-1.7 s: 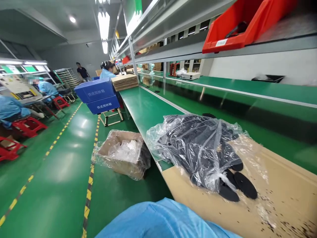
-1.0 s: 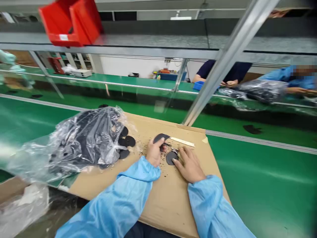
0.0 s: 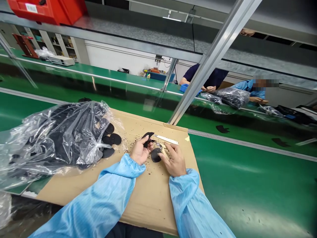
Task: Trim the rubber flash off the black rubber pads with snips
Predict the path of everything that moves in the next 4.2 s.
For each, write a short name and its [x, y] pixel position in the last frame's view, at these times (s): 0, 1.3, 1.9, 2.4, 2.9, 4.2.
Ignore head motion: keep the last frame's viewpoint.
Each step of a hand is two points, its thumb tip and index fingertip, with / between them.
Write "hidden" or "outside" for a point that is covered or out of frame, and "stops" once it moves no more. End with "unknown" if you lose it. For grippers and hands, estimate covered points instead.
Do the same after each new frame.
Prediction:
cream-handled snips: [162, 149] [165, 151] [165, 155] [165, 156] [164, 154] hidden
curved black rubber pad: [148, 138] [149, 140] [150, 144] [151, 146] [152, 142] [156, 143]
oval black rubber pad: [156, 155] [156, 155] [156, 155] [156, 155] [156, 155] [165, 148]
left hand: [148, 136]/[149, 137] [149, 137]/[148, 135] [152, 141]/[153, 137] [152, 143]/[154, 139] [150, 138]/[150, 136] [163, 148]/[159, 139]
right hand: [160, 153]/[164, 143] [161, 153]/[161, 147] [159, 157]/[159, 148] [159, 158]/[159, 150] [160, 155]/[161, 149] [172, 146]/[169, 150]

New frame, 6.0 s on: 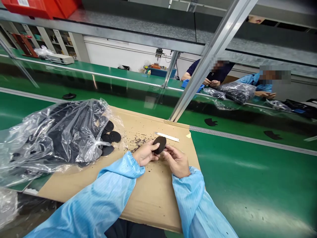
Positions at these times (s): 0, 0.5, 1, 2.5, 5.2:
curved black rubber pad: [159, 145] [165, 146] [161, 143] [119, 102] [119, 102]
oval black rubber pad: [160, 145] [164, 146] [162, 144] [119, 102] [119, 102]
left hand: [162, 143]/[160, 144] [163, 144]/[164, 148] [162, 143]/[159, 139] [153, 153]/[157, 152] unknown
right hand: [164, 152]/[162, 145] [167, 152]/[162, 148] [169, 147]/[167, 144] [187, 127]/[185, 128] unknown

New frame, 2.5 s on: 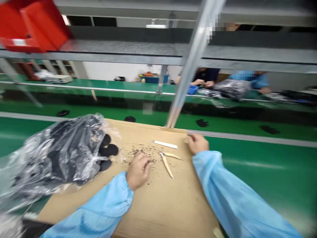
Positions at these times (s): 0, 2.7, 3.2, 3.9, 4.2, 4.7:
cream-handled snips: [167, 160] hidden hidden [155, 155] [149, 155] [148, 155]

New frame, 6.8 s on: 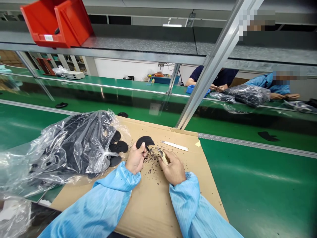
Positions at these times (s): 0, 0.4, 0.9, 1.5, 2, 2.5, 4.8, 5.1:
cream-handled snips: [163, 157] [161, 157] [155, 160] [160, 162] [168, 156] [174, 150] [177, 155] [177, 155]
curved black rubber pad: [145, 142] [146, 146] [145, 153] [147, 155] [147, 153] [147, 144] hidden hidden
left hand: [147, 143]/[143, 142] [145, 142]/[143, 142] [149, 145]/[148, 145] [150, 146]/[150, 147] [146, 143]/[152, 141] [144, 139]/[144, 139] unknown
right hand: [161, 158]/[160, 151] [160, 159]/[159, 151] [158, 163]/[154, 154] [162, 169]/[155, 159] unknown

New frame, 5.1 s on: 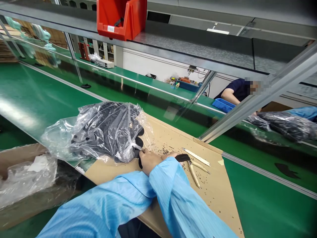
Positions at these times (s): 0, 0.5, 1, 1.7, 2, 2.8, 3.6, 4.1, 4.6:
oval black rubber pad: [141, 161] [136, 157] [158, 147] [176, 154] [174, 155] [177, 158] [172, 152] stops
right hand: [145, 161]/[141, 157] [139, 159]/[137, 159] [161, 152]/[160, 147] [183, 154]/[180, 151] [181, 153]/[178, 153] [181, 155]/[180, 166] [176, 158]/[177, 159] [180, 158]/[176, 153] [181, 159]/[176, 153]

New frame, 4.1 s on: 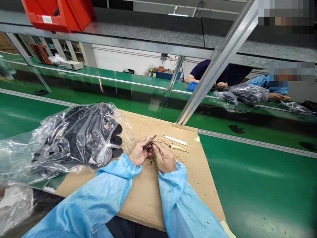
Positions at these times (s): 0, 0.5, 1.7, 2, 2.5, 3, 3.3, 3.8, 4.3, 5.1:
curved black rubber pad: [150, 141] [151, 142] [151, 139] [161, 118] [153, 114] stops
oval black rubber pad: [151, 142] [151, 143] [152, 140] [161, 118] [153, 114] stops
black rubber pad: [117, 153] [117, 153] [117, 153] [117, 153] [117, 153] [117, 153] [115, 145] [113, 131] [138, 135] [151, 145]
left hand: [151, 137]/[153, 137] [151, 138]/[153, 141] [149, 137]/[146, 133] [147, 138]/[143, 133] [149, 140]/[146, 135] [149, 142]/[149, 139] [139, 143]/[139, 137] [121, 146]/[122, 145] [132, 132]/[135, 133] [156, 143]/[153, 141]
right hand: [155, 146]/[150, 142] [155, 146]/[150, 141] [156, 141]/[156, 138] [162, 118]/[164, 114] [153, 136]/[154, 134] [155, 147]/[152, 146] [156, 147]/[154, 145] unknown

